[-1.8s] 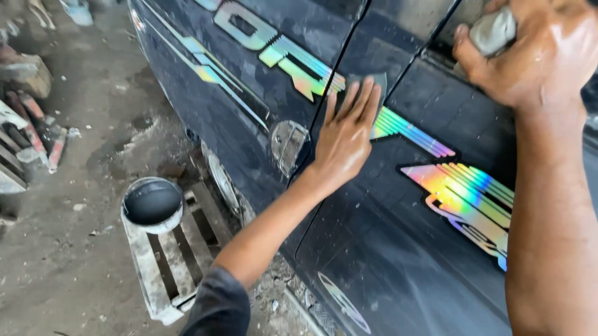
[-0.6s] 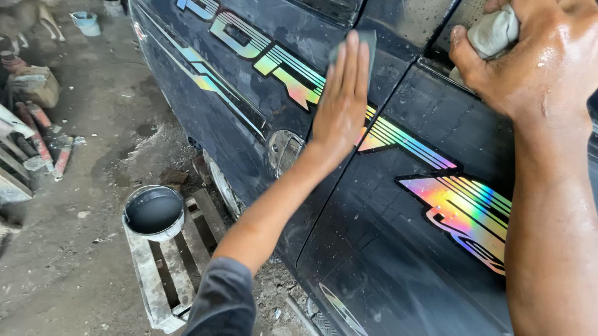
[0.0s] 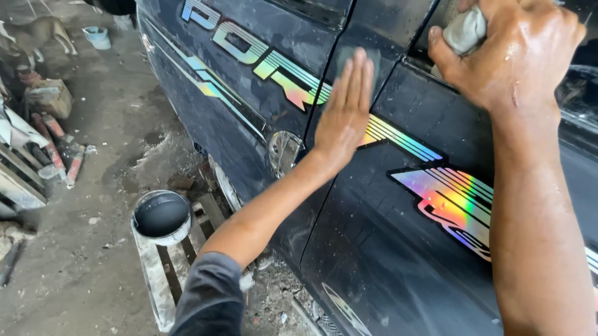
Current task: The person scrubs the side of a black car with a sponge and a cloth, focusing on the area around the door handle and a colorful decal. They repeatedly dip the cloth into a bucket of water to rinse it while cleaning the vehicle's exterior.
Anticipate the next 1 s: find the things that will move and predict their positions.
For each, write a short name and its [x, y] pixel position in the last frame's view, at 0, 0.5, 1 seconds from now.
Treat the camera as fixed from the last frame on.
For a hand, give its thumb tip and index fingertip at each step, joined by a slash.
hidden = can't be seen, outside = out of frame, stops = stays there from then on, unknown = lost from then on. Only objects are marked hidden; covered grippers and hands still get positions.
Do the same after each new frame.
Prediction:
gray-green sandpaper sheet: [358, 67] [365, 64] [374, 19]
crumpled off-white cloth: [464, 31] [472, 19] [464, 32]
left hand: [355, 98]/[365, 60] [359, 93]/[372, 52] [362, 50]/[381, 5]
right hand: [462, 44]/[475, 31] [469, 37]/[490, 20] [461, 45]/[483, 34]

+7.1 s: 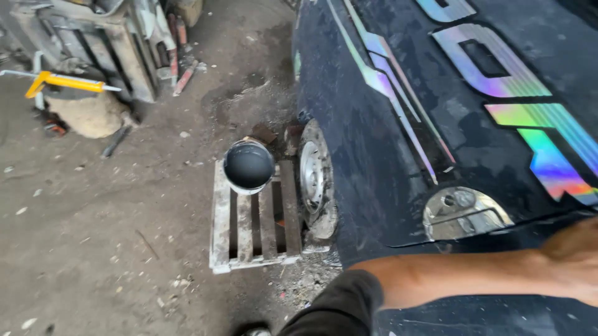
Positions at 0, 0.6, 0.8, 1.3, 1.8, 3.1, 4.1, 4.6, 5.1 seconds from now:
gray-green sandpaper sheet: hidden outside outside [491, 170] [473, 170] [452, 178] [442, 204] [462, 199] [372, 277]
crumpled off-white cloth: hidden outside outside outside outside hidden outside outside [453, 291]

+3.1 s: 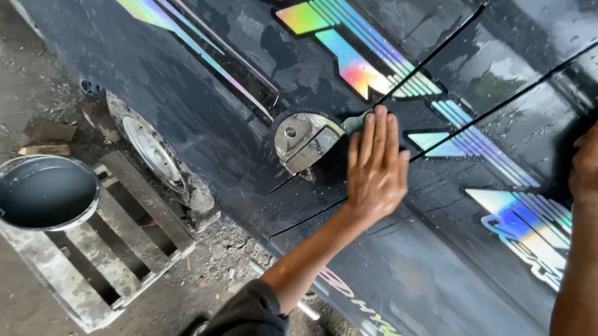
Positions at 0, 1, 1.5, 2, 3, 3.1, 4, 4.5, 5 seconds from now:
gray-green sandpaper sheet: [360, 124] [358, 150] [374, 138] [323, 245] [416, 146] [394, 112] [413, 88] [375, 112] [377, 119]
crumpled off-white cloth: hidden outside outside [411, 246] [273, 88] [295, 25] [295, 41] stops
left hand: [399, 160]/[382, 124] [370, 178]/[387, 156] [379, 165]/[403, 139] [316, 245]/[318, 222] [288, 101]/[277, 79] [313, 48]/[294, 18] [315, 60]/[299, 36] stops
right hand: [587, 117]/[568, 121] outside outside [390, 230]/[410, 227] [397, 165]/[411, 152] [375, 135]/[394, 111] [385, 98]/[408, 83] [357, 117]/[378, 101] [362, 118]/[381, 106]

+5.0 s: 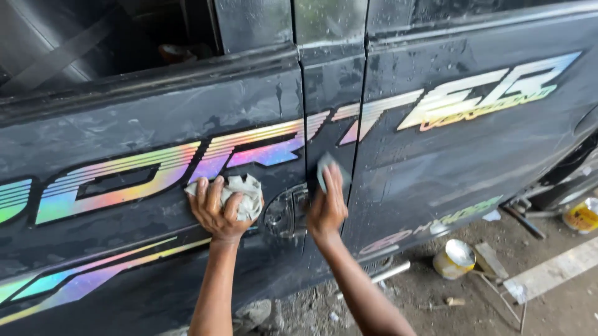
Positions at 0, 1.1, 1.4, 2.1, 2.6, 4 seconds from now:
gray-green sandpaper sheet: [332, 173] [325, 127] [320, 129] [335, 151] [343, 189] [323, 181]
right hand: [323, 181]/[325, 165] [316, 155]/[326, 130] [312, 155]/[324, 131] [323, 172]/[335, 151] [331, 197]/[341, 178] [318, 195]/[317, 177]

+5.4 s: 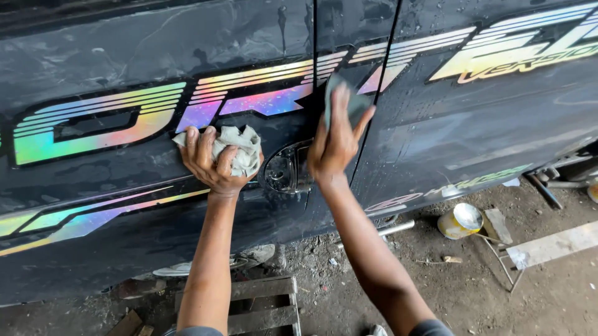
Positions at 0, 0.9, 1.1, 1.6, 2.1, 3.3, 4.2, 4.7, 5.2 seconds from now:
gray-green sandpaper sheet: [345, 99] [352, 148] [319, 128] [340, 158] [359, 107] [348, 148] [424, 124] [365, 144] [347, 166]
right hand: [328, 118]/[340, 92] [340, 154]/[342, 136] [316, 150]/[318, 124] [337, 164]/[337, 144] [344, 134]/[353, 110] [335, 164]/[344, 143] [415, 115]/[426, 110] [362, 137]/[366, 129] [338, 157]/[353, 159]

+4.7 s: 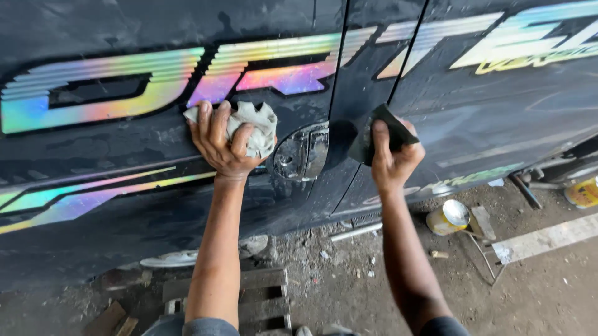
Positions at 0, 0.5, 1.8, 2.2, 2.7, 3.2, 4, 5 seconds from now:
gray-green sandpaper sheet: [381, 134] [354, 158] [378, 114] [379, 80] [374, 88] [365, 113] [361, 132] [374, 88]
right hand: [378, 127]/[382, 120] [345, 149]/[361, 151] [375, 81]/[384, 82] [364, 58]/[381, 72] [353, 62]/[371, 72] [338, 95]/[358, 92] [343, 96]/[365, 94] [377, 46]/[392, 68]

